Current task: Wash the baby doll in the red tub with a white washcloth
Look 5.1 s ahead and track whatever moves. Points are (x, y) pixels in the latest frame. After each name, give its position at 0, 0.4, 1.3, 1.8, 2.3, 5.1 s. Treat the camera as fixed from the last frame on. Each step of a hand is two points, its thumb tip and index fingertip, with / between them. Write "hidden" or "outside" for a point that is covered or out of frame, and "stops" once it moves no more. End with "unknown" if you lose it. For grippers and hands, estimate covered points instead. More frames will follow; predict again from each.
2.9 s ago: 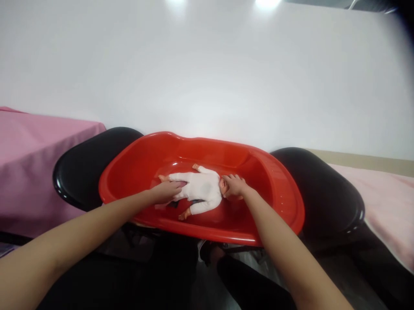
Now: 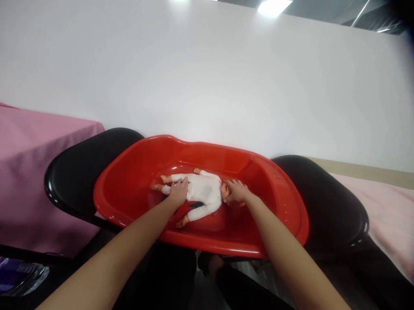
white washcloth: (176, 185) (165, 187) (203, 198) (225, 205) (215, 223) (198, 208)
left hand: (184, 191)/(189, 183) (177, 186)/(176, 183) unknown

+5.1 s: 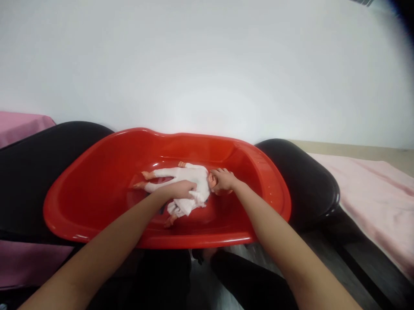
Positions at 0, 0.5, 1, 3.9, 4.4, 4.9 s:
white washcloth: (186, 203) (194, 193) (202, 182) (162, 166) (196, 179) hidden

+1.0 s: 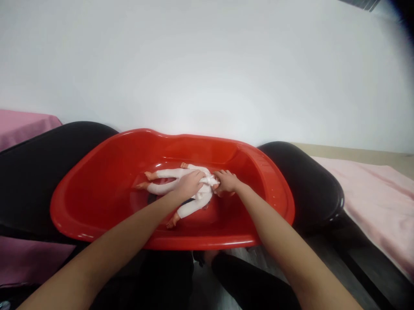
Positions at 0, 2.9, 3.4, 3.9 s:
white washcloth: (205, 183) (165, 167) (199, 181) hidden
left hand: (203, 183)/(207, 179) (171, 166)/(170, 161) (196, 183)/(201, 177) unknown

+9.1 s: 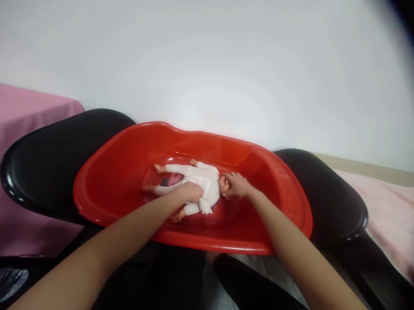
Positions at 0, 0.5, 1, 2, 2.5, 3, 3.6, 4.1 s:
white washcloth: hidden hidden (206, 171) (203, 179) (202, 177) (201, 181) (199, 183) (208, 184)
right hand: (225, 196)/(223, 175) (225, 196)/(223, 174) (208, 173)/(209, 169) (220, 165)/(221, 173) unknown

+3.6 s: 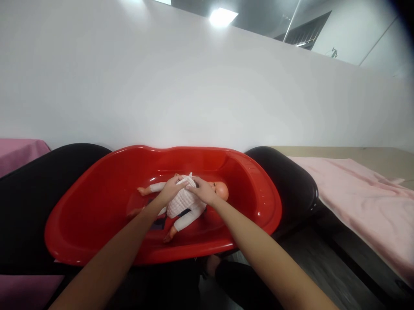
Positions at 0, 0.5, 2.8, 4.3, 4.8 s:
white washcloth: (182, 195) (191, 194) (188, 186) (207, 219) (199, 220)
left hand: (188, 181)/(187, 181) (194, 192)/(195, 185) unknown
right hand: (186, 187)/(187, 182) (202, 173)/(204, 176) (197, 193)/(190, 190) (207, 225)/(205, 223) (208, 225)/(200, 223)

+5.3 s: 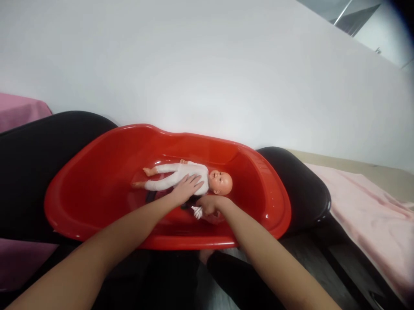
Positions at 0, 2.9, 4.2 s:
baby doll: (191, 177) (184, 172) (188, 173)
white washcloth: (197, 212) (202, 192) (212, 191)
left hand: (194, 188)/(203, 183) (185, 171)/(187, 169) (186, 177)/(187, 172)
right hand: (210, 217)/(197, 210) (202, 203)/(204, 204) (213, 194)/(213, 196)

